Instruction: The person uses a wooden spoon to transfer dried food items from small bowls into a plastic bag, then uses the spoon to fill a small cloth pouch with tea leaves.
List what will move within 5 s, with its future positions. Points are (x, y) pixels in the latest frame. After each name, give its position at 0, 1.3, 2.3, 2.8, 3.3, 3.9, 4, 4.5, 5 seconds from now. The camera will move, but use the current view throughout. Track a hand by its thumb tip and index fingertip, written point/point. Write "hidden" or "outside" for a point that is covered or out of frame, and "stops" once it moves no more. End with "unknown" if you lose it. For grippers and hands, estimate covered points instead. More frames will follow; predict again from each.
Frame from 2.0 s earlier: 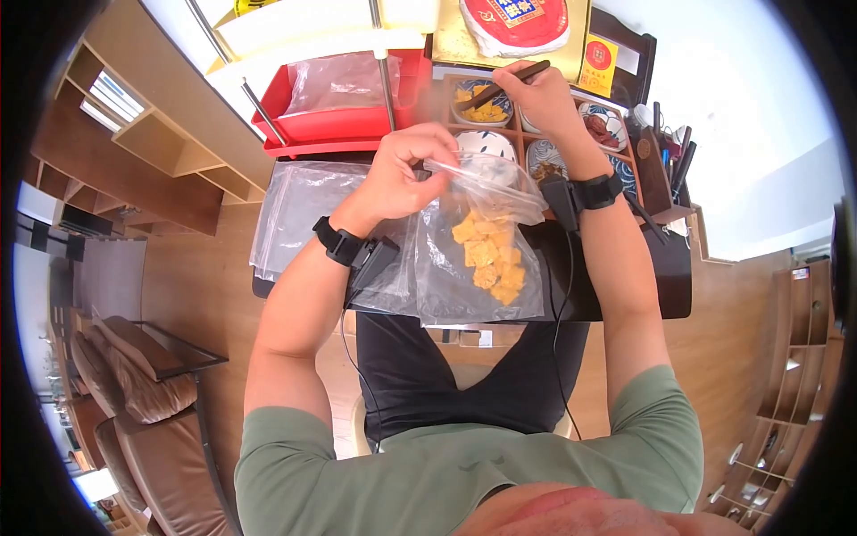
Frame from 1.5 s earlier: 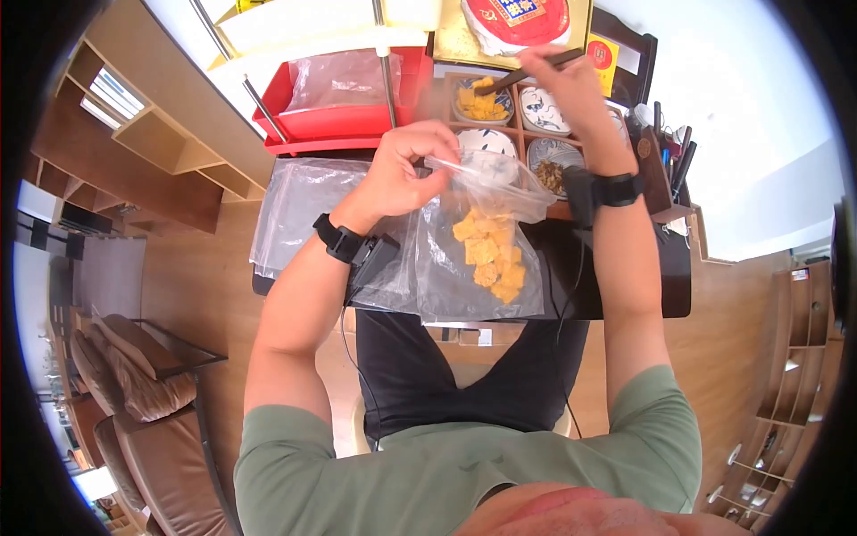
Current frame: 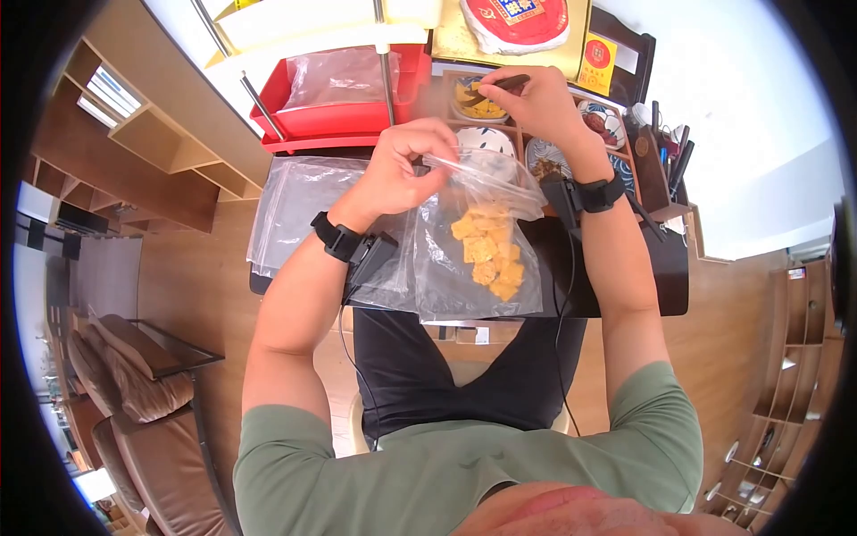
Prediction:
dark wooden tongs: (498, 87) (520, 80) (507, 92) (504, 91) (509, 84) (546, 125) (540, 129) (519, 84) (505, 95)
right hand: (486, 91)/(487, 83) (512, 72)/(518, 69) (499, 91)/(497, 90) (489, 94)/(490, 90) (502, 77)/(499, 73) (540, 123)/(534, 119) (528, 141)/(523, 135) (510, 85)/(512, 77) (499, 98)/(497, 92)

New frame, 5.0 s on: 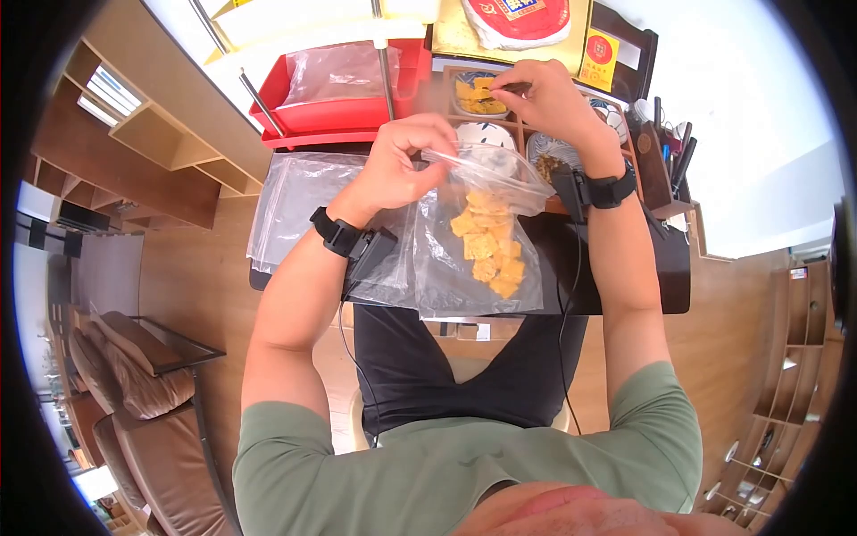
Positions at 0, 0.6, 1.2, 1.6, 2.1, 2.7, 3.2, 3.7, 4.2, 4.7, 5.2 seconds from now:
dark wooden tongs: (506, 90) (502, 90) (549, 72) (555, 133) (504, 81) (507, 83) (508, 83) (512, 79) (495, 93) (498, 87) (512, 80)
right hand: (499, 93)/(497, 87) (491, 87)/(488, 79) (538, 67)/(529, 58) (542, 150)/(534, 143) (495, 78)/(501, 76) (494, 79)/(496, 76) (495, 79)/(505, 76) (501, 76)/(508, 73) (482, 96)/(483, 91) (488, 88)/(487, 82) (505, 77)/(497, 68)

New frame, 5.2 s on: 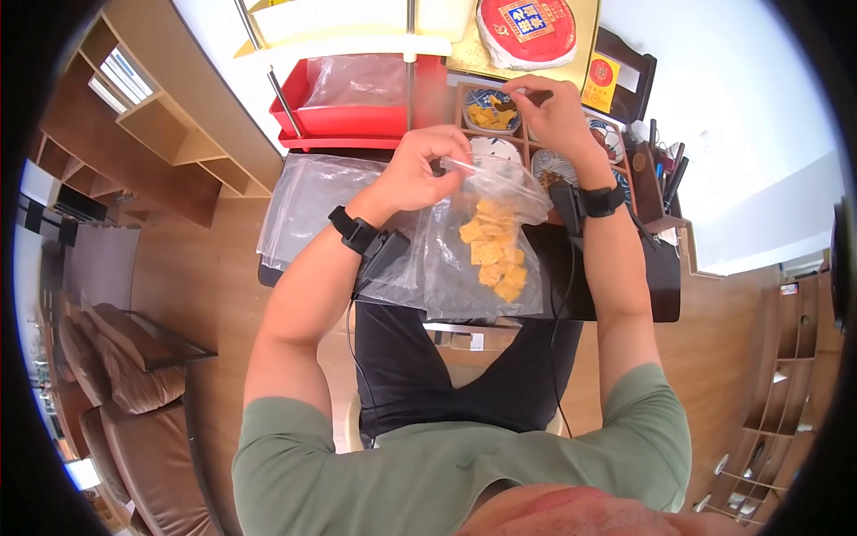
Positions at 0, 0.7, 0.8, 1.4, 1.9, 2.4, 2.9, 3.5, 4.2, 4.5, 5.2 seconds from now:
dark wooden tongs: (522, 99) (577, 154) (590, 144) (563, 160) (611, 138) (591, 159) (606, 133) (550, 100) (527, 105) (527, 101) (593, 124)
clear zip bag of yellow chips: (486, 240) (491, 241) (493, 240) (489, 236) (517, 240) (515, 251) (513, 252) (511, 246) stops
left hand: (459, 173)/(468, 172) (458, 171)/(468, 170) (458, 172)/(469, 170) (455, 162)/(462, 159) (459, 170)/(464, 165) (469, 215)/(473, 204) (462, 207)/(481, 209) (464, 199)/(481, 198) (462, 200)/(481, 199) unknown
right hand: (517, 97)/(510, 88) (577, 145)/(570, 141) (605, 136)/(591, 130) (555, 201)/(563, 187) (591, 183)/(606, 171) (586, 214)/(595, 196) (620, 152)/(604, 151) (540, 84)/(547, 95) (517, 98)/(522, 96) (518, 94)/(520, 90) (596, 106)/(590, 85)

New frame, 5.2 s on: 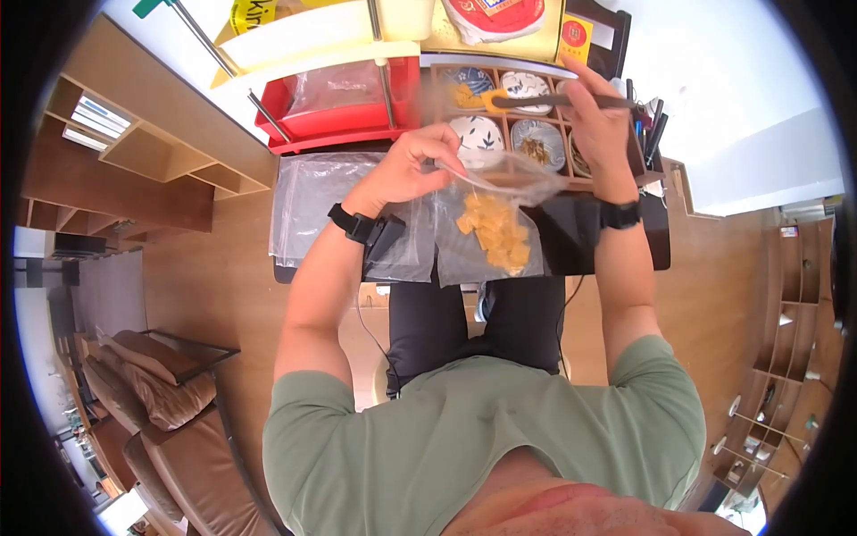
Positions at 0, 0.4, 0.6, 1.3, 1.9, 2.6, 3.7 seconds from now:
dark wooden tongs: (562, 100) (562, 170) (573, 117) (492, 81) stops
yellow chip: (494, 100) (494, 177) hidden hidden hidden hidden hidden
right hand: (564, 83)/(557, 62) (564, 154)/(554, 145) (574, 110)/(567, 111) (486, 73)/(494, 72) (484, 69)/(488, 72) (481, 68)/(489, 70) (481, 70)/(481, 69)

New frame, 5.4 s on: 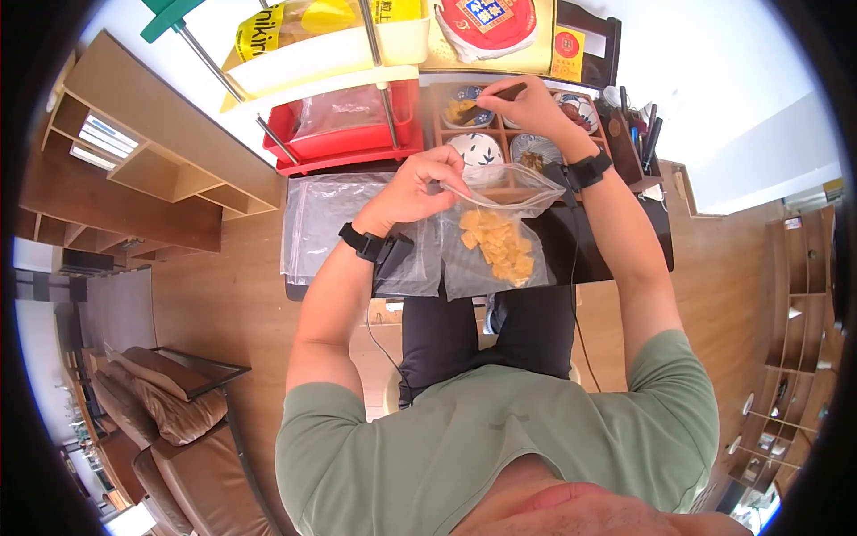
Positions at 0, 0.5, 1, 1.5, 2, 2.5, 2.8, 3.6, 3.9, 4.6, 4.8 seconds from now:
dark wooden tongs: (493, 98) (500, 104) (489, 96) (485, 91) (474, 95) (472, 99) (476, 98) (501, 91) (496, 95) (502, 89) (501, 90)
right hand: (482, 103)/(483, 101) (490, 107)/(492, 100) (483, 97)/(482, 94) (480, 97)/(477, 92) (468, 91)/(469, 83) (464, 98)/(464, 90) (473, 101)/(474, 96) (490, 90)/(482, 83) (487, 96)/(484, 92) (495, 81)/(503, 85) (496, 82)/(502, 91)

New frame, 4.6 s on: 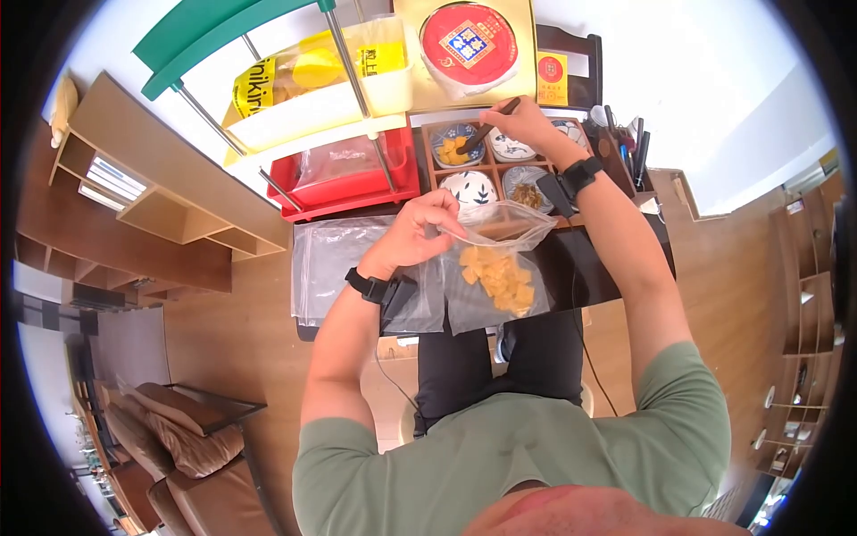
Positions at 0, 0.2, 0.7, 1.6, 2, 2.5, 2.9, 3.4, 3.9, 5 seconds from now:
dark wooden tongs: (489, 125) (489, 126) (482, 127) (477, 127) (476, 129) (548, 155) (547, 204) (493, 129) (470, 130) (485, 124)
yellow chip: hidden hidden hidden hidden (449, 151) (500, 171) hidden hidden hidden hidden
right hand: (481, 118)/(490, 120) (482, 118)/(490, 127) (478, 116)/(485, 124) (469, 115)/(473, 119) (468, 119)/(461, 118) (553, 128)/(537, 111) (541, 199)/(542, 202) (481, 128)/(483, 124) (461, 130)/(462, 127) (472, 121)/(487, 122)

